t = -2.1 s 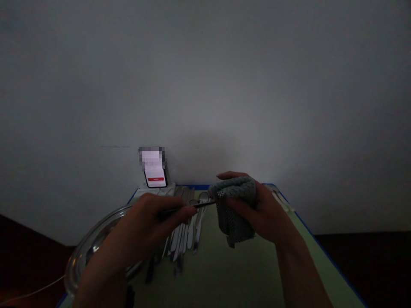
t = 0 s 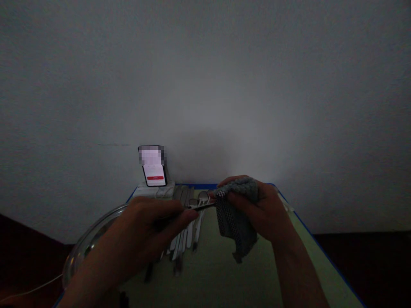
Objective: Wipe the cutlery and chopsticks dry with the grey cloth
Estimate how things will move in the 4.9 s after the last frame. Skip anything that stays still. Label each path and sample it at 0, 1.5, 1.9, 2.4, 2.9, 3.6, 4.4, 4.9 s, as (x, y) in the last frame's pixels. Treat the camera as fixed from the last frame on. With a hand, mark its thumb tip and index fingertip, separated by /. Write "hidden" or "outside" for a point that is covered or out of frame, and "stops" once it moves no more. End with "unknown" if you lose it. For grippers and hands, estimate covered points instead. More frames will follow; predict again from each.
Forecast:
grey cloth: (236, 214) (242, 222) (242, 223) (235, 210) (224, 208) (236, 196) (222, 223) (245, 233)
large metal spoon: (202, 206) (201, 217) (199, 217) (204, 208) (208, 200) (204, 199) (193, 195) (198, 201)
left hand: (192, 214)/(173, 238) (186, 224)/(161, 249) (186, 223)/(162, 247) unknown
right hand: (225, 195)/(220, 190) (227, 214)/(220, 200) (224, 213)/(217, 200) (224, 195)/(225, 187) (236, 173)/(218, 178) (240, 172)/(230, 170) (205, 201)/(206, 207) (216, 215)/(223, 225)

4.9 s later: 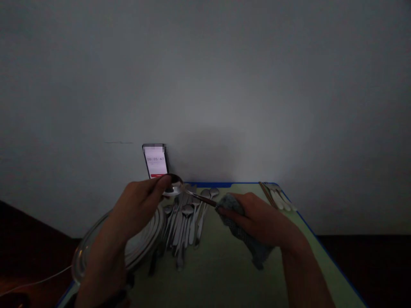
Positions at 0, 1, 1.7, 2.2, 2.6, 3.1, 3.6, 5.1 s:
grey cloth: (246, 229) (243, 231) (222, 225) (221, 218) (232, 190) (245, 199) (253, 207) (217, 233)
large metal spoon: (200, 197) (209, 206) hidden hidden (212, 203) (208, 196) (210, 204) hidden
left hand: (173, 181)/(176, 192) (186, 192)/(183, 208) (202, 193)/(195, 213) (209, 201)/(200, 215) (214, 218)/(210, 231) (201, 205)/(194, 222) (204, 209)/(195, 227) (191, 202)/(189, 204)
right hand: (217, 211)/(225, 221) (219, 213)/(227, 223) (210, 197)/(205, 200) (213, 186)/(213, 194) (254, 170)/(246, 166) (240, 179)/(239, 162) (246, 182)/(238, 178) (198, 207)/(200, 211)

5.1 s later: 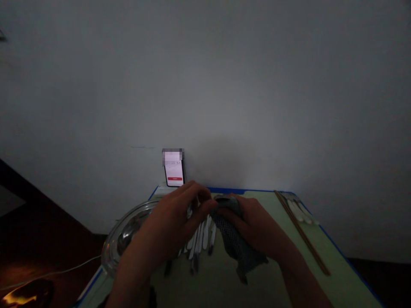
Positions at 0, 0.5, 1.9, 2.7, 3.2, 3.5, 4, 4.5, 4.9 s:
grey cloth: (236, 236) (241, 235) (237, 237) (220, 217) (230, 228) (231, 235) (233, 239) (231, 239) (240, 237)
large metal spoon: hidden (219, 205) (224, 213) hidden hidden hidden hidden hidden (214, 210)
left hand: (213, 203)/(210, 205) (189, 192)/(183, 200) (209, 194)/(210, 207) (208, 189)/(206, 204) (213, 196)/(210, 211) (219, 203)/(215, 216) (219, 204)/(214, 218) (220, 207)/(213, 220) (189, 188)/(189, 202)
right hand: (218, 209)/(219, 213) (222, 218)/(227, 215) (227, 225)/(225, 224) (218, 229)/(213, 199) (221, 215)/(224, 208) (222, 215)/(224, 207) (216, 236)/(222, 225) (216, 218)/(217, 226) (224, 220)/(230, 229)

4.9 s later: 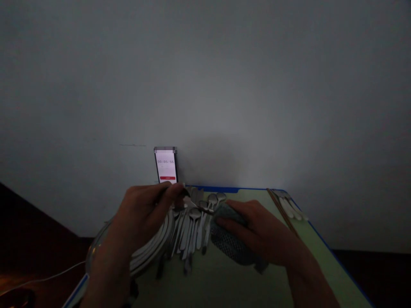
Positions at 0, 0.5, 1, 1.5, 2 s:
grey cloth: (234, 237) (268, 222) (260, 244) (244, 240) (243, 241)
large metal spoon: (207, 210) (207, 201) (232, 217) (227, 221) (221, 217)
left hand: (181, 188)/(181, 202) (180, 209)/(180, 187) (205, 216)/(208, 194) (209, 219)/(206, 189) (215, 213)/(211, 203)
right hand: (217, 221)/(223, 229) (251, 190)/(253, 205) (239, 228)/(241, 233) (229, 225)/(233, 232) (227, 224)/(231, 230)

